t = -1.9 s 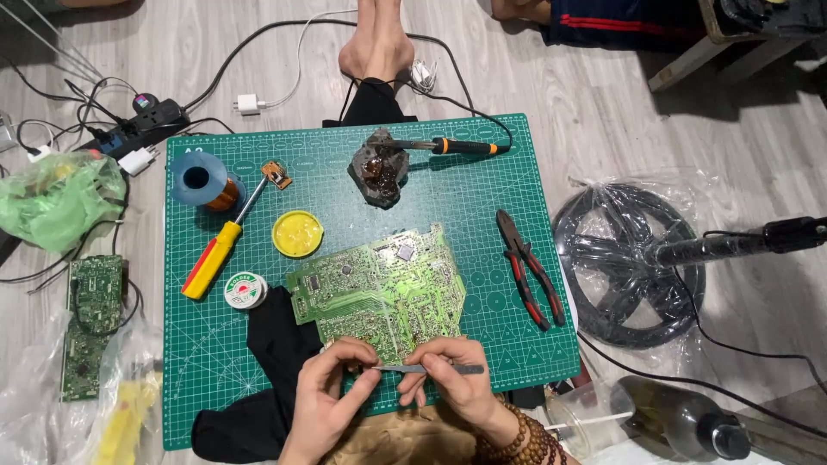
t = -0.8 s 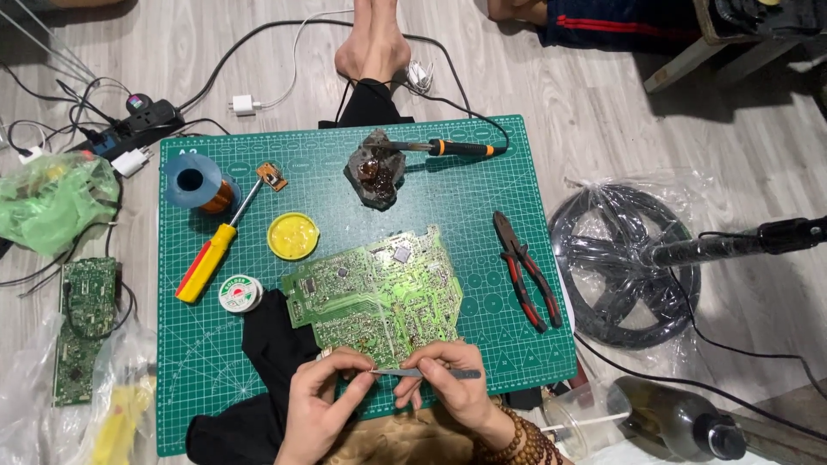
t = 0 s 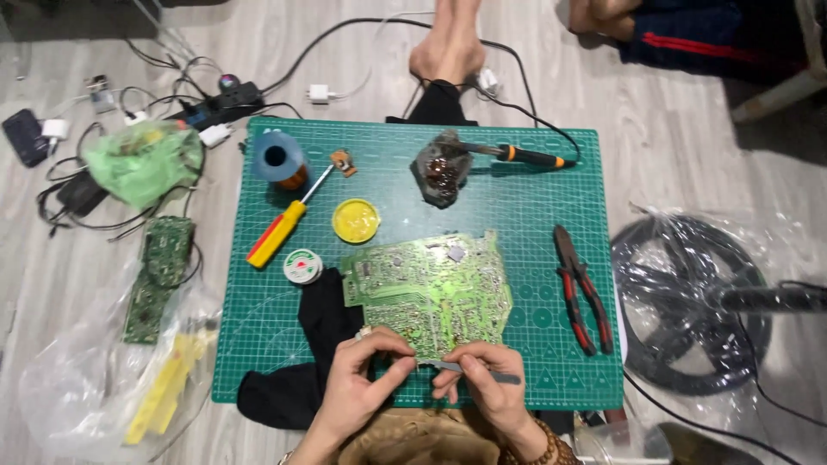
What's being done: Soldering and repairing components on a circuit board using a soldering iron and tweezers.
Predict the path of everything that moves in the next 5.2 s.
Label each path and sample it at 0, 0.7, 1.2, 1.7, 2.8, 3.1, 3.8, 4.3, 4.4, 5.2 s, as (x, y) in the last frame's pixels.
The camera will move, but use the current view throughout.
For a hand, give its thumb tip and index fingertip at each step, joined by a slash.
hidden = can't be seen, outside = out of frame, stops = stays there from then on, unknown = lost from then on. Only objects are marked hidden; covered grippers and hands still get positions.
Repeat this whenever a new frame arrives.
grey metal tweezers: (470, 371) (475, 376) (471, 374) (478, 382) (475, 374) (478, 372) (472, 392) (471, 387) (471, 384) (477, 366)
tiny electronic component: (417, 360) (422, 364) hidden hidden (420, 360) (417, 356) (421, 364) (426, 367) (428, 368) (436, 377)
right hand: (464, 359)/(448, 357) (468, 366)/(453, 363) (464, 362)/(449, 359) (470, 370)/(453, 364) (473, 366)/(460, 364) (478, 361)/(462, 362) (429, 361)/(417, 355) (427, 366)/(425, 367) (427, 372)/(427, 369) (443, 386)/(444, 377)

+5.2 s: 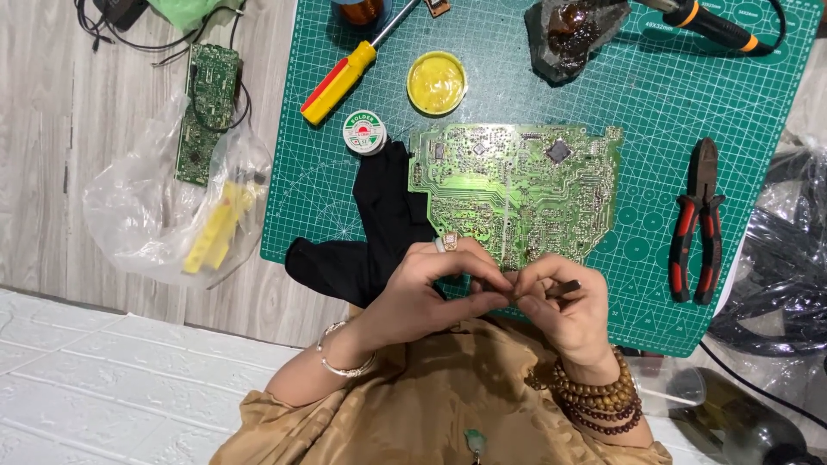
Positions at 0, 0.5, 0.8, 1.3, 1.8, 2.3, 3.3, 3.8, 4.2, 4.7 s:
left hand: (504, 302)/(512, 288) (505, 308)/(504, 294) (509, 302)/(511, 288) (510, 309)/(507, 299) (506, 319)/(504, 309) (512, 310)/(510, 304) (506, 301)/(504, 288) (505, 303)/(503, 291) (501, 310)/(504, 299) (505, 311)/(504, 302)
right hand: (512, 298)/(517, 288) (516, 305)/(523, 297) (519, 302)/(525, 294) (529, 301)/(526, 289) (525, 305)/(521, 295) (527, 303)/(520, 296) (521, 289)/(520, 286) (518, 291)/(518, 288) stops

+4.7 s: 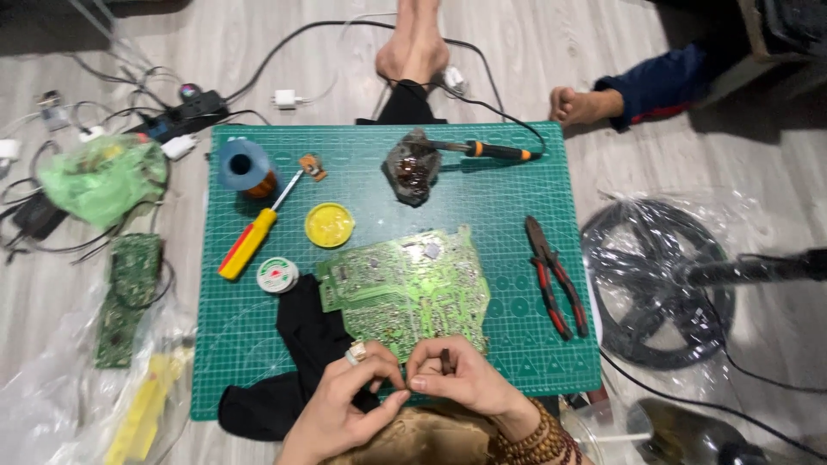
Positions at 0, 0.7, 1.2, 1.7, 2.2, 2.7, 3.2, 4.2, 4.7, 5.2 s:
grey metal tweezers: (446, 362) hidden hidden (470, 363) (469, 366) (466, 367) (463, 374) (478, 386) (495, 417) (521, 397)
left hand: (403, 398)/(399, 389) (386, 413)/(385, 400) (385, 417)/(386, 406) (396, 391)/(395, 380) (398, 380)/(394, 366) (397, 374)/(397, 365) (400, 371)/(400, 355) (379, 363)/(377, 354) (353, 367)/(348, 358) (359, 362)/(357, 354)
right hand: (413, 385)/(412, 385) (422, 369)/(421, 371) (425, 374)/(422, 377) (434, 381)/(427, 364) (430, 385)/(423, 366) (422, 390)/(424, 378) (419, 390)/(424, 378) (461, 387)/(439, 391) (463, 399)/(456, 381) (494, 416)/(491, 392)

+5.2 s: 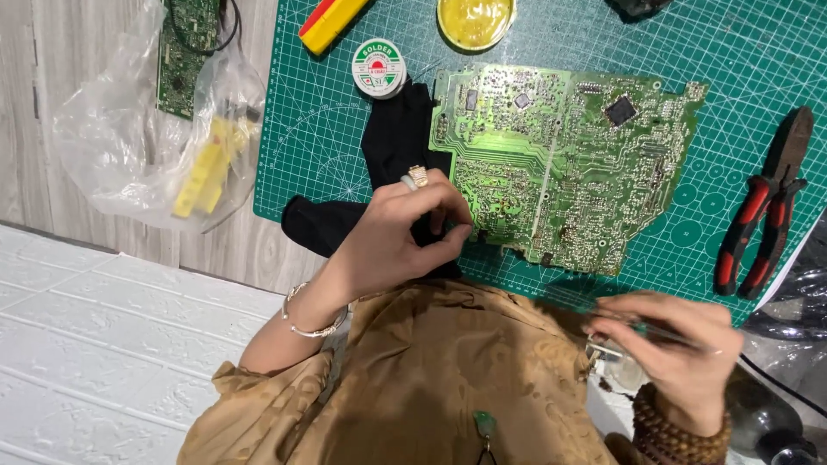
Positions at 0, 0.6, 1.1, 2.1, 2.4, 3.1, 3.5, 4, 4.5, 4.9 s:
grey metal tweezers: (653, 329) (635, 255) (616, 251) (631, 233) (629, 229) (572, 321) (586, 325) (588, 329) (612, 318) (604, 325)
tiny electronic component: hidden (523, 253) (525, 256) (534, 256) (536, 254) (551, 240) stops
left hand: (465, 236)/(465, 227) (507, 263)/(512, 253) (509, 264)/(510, 255) (518, 262)/(525, 249) (522, 259)/(526, 253) (538, 255)/(546, 240) (531, 259)/(550, 241) (538, 259)/(548, 239) (535, 255)/(548, 235) (537, 248)/(549, 235)
right hand: (600, 327)/(612, 303) (579, 265)/(579, 240) (567, 262)/(563, 244) (583, 247)/(576, 230) (587, 240)/(580, 224) (555, 241)/(560, 234) stops

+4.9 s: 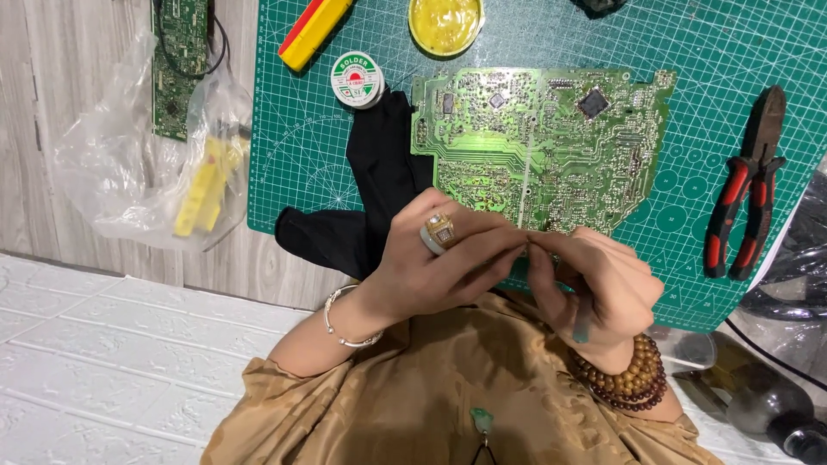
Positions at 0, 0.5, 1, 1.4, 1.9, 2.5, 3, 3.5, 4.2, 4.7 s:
grey metal tweezers: (583, 318) (559, 333) (570, 331) (570, 329) (574, 333) (566, 329) (671, 248) (668, 223) (651, 229) (644, 227)
right hand: (534, 243)/(540, 235) (529, 233)/(530, 233) (537, 234)/(535, 232) (529, 233)/(528, 230) (528, 233)/(533, 234) (522, 233)/(525, 238) (640, 235)/(589, 214) (636, 227)/(616, 213) (614, 231)/(596, 224) (610, 226)/(589, 224)

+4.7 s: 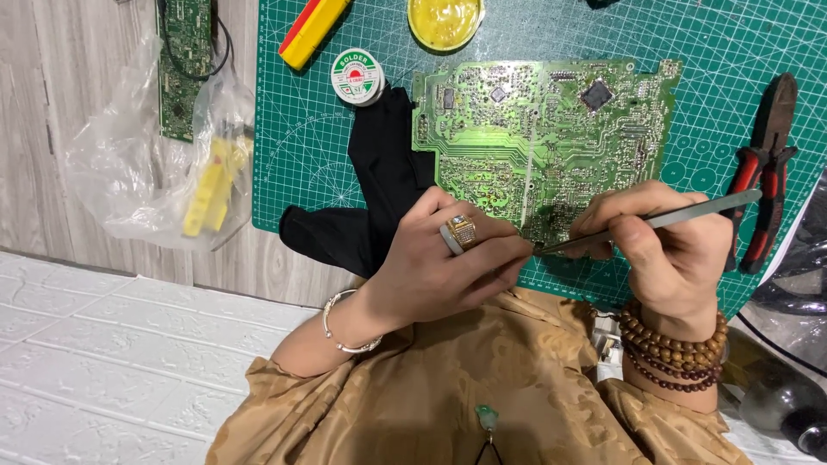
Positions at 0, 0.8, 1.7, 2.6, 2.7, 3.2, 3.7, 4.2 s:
grey metal tweezers: (653, 222) (653, 216) (655, 218) (627, 192) (622, 188) (600, 166) (571, 151) (549, 152)
left hand: (524, 257)/(527, 245) (525, 266)/(522, 238) (533, 254)/(531, 234) (528, 251)/(535, 229) (535, 254)/(540, 234) (534, 244)/(531, 235) (521, 225)/(512, 217) (513, 228)/(507, 214)
right hand: (617, 222)/(596, 220) (615, 219)/(596, 223) (631, 216)/(603, 218) (576, 207)/(555, 188) (568, 206)/(543, 177) (563, 202)/(552, 170) (549, 172)/(544, 168) (529, 173)/(529, 176)

